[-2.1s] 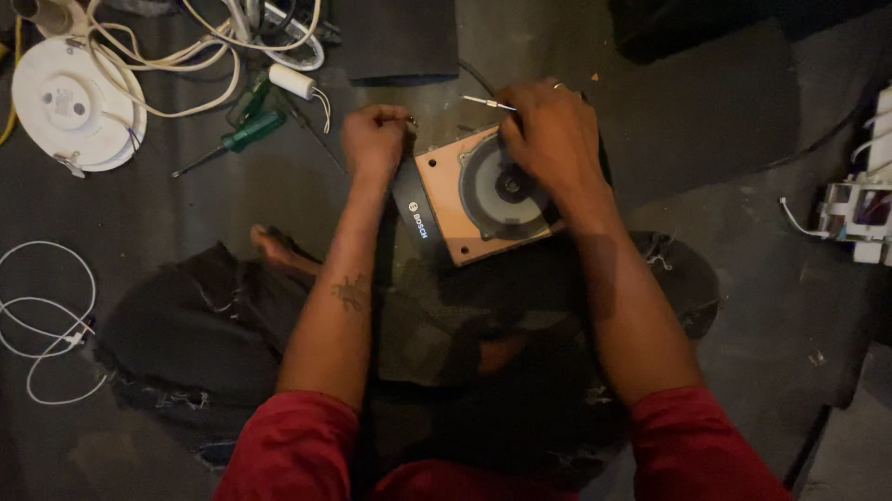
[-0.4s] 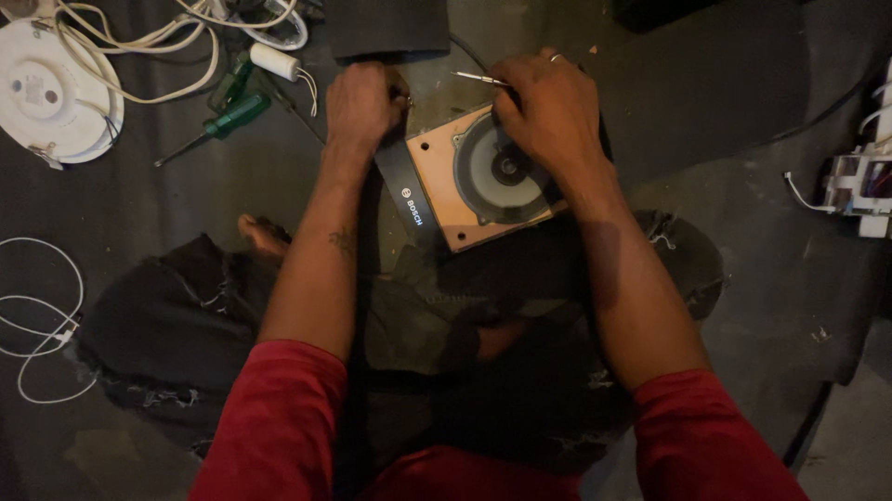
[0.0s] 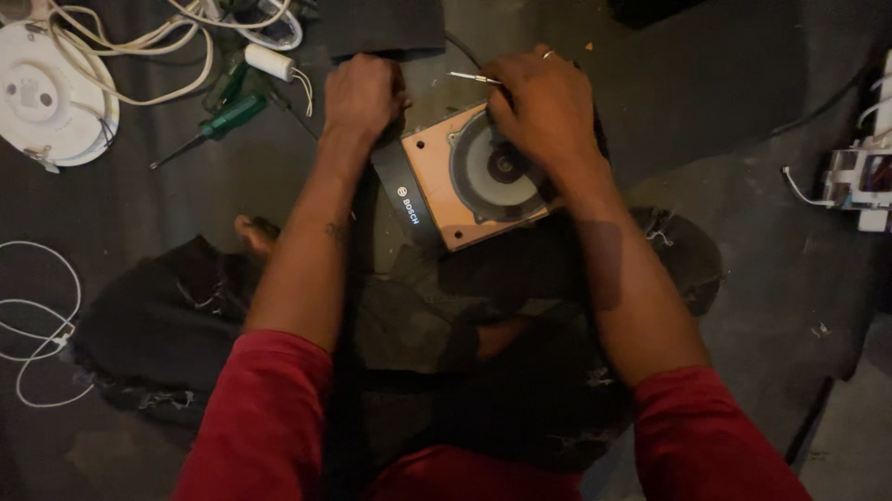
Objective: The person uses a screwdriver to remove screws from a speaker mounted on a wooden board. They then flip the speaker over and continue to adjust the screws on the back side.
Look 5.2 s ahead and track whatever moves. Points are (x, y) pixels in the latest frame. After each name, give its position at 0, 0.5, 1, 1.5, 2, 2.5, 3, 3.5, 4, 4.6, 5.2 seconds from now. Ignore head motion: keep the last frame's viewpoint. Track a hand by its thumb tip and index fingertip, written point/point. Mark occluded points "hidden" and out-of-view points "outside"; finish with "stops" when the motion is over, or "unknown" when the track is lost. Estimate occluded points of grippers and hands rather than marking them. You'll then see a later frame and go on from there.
Bosch speaker box with wooden front: (491, 170) (491, 170) (491, 170) (491, 170) (491, 170) (491, 170) (491, 170) (498, 179) (514, 184) (520, 175) (513, 155)
green-handled screwdriver: (500, 84) (493, 81) (473, 81) (484, 98) (485, 91) (488, 87) (499, 79) (516, 93) (591, 69) (615, 70) (580, 47)
small metal screws: hidden hidden hidden hidden hidden (386, 25) hidden hidden hidden hidden (521, 71)
left hand: (406, 100)/(395, 87) (402, 97)/(400, 88) (399, 76)/(401, 76) (408, 88)/(414, 89) (414, 71)/(415, 64) (375, 22)/(384, 21) (414, 100)/(408, 89) (441, 63)/(439, 62) (495, 18)/(487, 35) (546, 43)/(543, 22) (514, 48)/(519, 53)
right hand: (493, 89)/(486, 71) (488, 93)/(488, 75) (477, 94)/(469, 69) (489, 113)/(484, 88) (488, 107)/(487, 85) (488, 97)/(483, 74) (497, 90)/(496, 68) (510, 106)/(513, 85) (585, 74)/(589, 65) (598, 66)/(599, 70) (548, 72)/(550, 33)

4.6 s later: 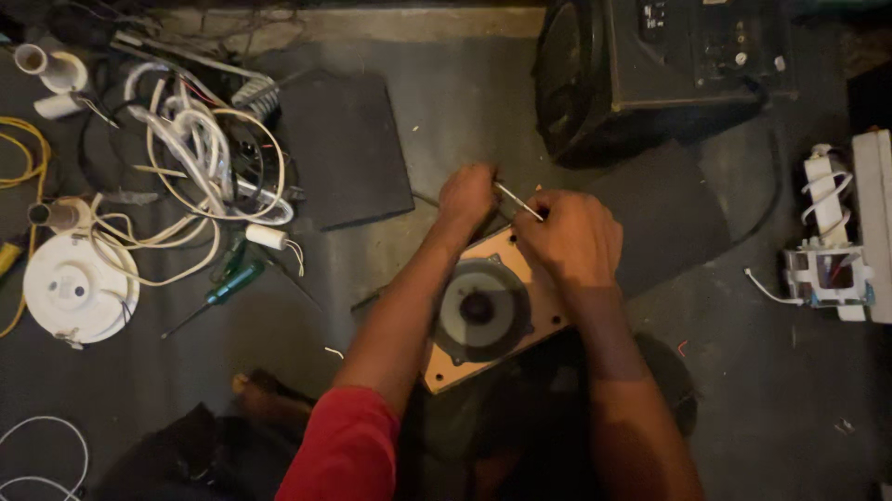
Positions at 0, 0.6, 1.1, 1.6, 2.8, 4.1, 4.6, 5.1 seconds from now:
green-handled screwdriver: (537, 216) (502, 206) (510, 217) (526, 218) (510, 223) (508, 226) (500, 219) (496, 218)
left hand: (496, 191)/(492, 176) (459, 208)/(466, 209) (470, 216)/(482, 236) (472, 241)/(467, 232) (483, 247)/(484, 234) stops
right hand: (521, 216)/(526, 216) (481, 226)/(478, 200) (490, 230)/(493, 224) (510, 222)/(512, 212) (498, 229)/(497, 217) (496, 227)/(493, 214) (497, 223)/(500, 215) (492, 223)/(501, 216)

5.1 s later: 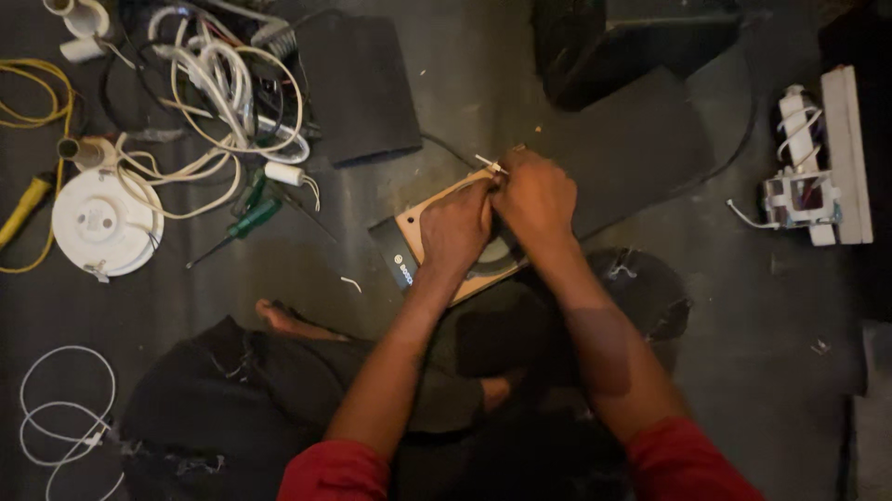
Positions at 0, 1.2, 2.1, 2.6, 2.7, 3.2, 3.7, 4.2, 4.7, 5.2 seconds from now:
green-handled screwdriver: (503, 171) (494, 199) (484, 197) (471, 202) (467, 211) (544, 123) (532, 127) (525, 134) (524, 137) (509, 159)
left hand: (487, 196)/(492, 181) (486, 188)/(485, 176) (449, 174)/(451, 154) (445, 166)/(447, 154) (440, 165)/(444, 155) (501, 178)/(498, 164) (501, 183)/(500, 162) (500, 182)/(499, 161) (498, 186)/(501, 158) (497, 189)/(497, 164)
right hand: (499, 176)/(508, 169) (499, 204)/(501, 177) (496, 205)/(476, 188) (487, 212)/(468, 192) (485, 198)/(464, 189) (537, 125)/(544, 104) (528, 133)/(532, 105) (518, 147)/(550, 71) (527, 145)/(522, 87) (502, 154)/(499, 110)

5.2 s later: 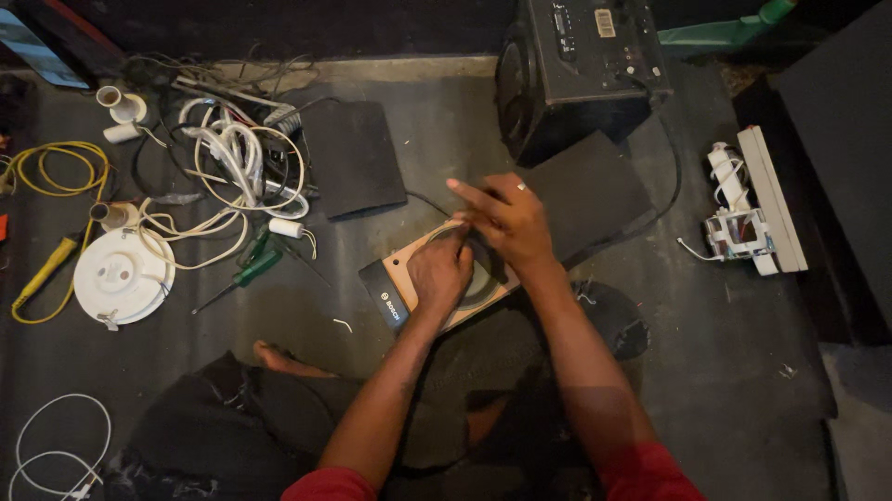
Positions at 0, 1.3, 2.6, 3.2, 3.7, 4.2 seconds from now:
green-handled screwdriver: (468, 217) (469, 212) (475, 205) stops
right hand: (462, 214)/(455, 179) (452, 214)/(456, 175) (485, 204)/(461, 173) (482, 203)/(464, 163) (476, 213)/(465, 173) (470, 203)/(467, 150)

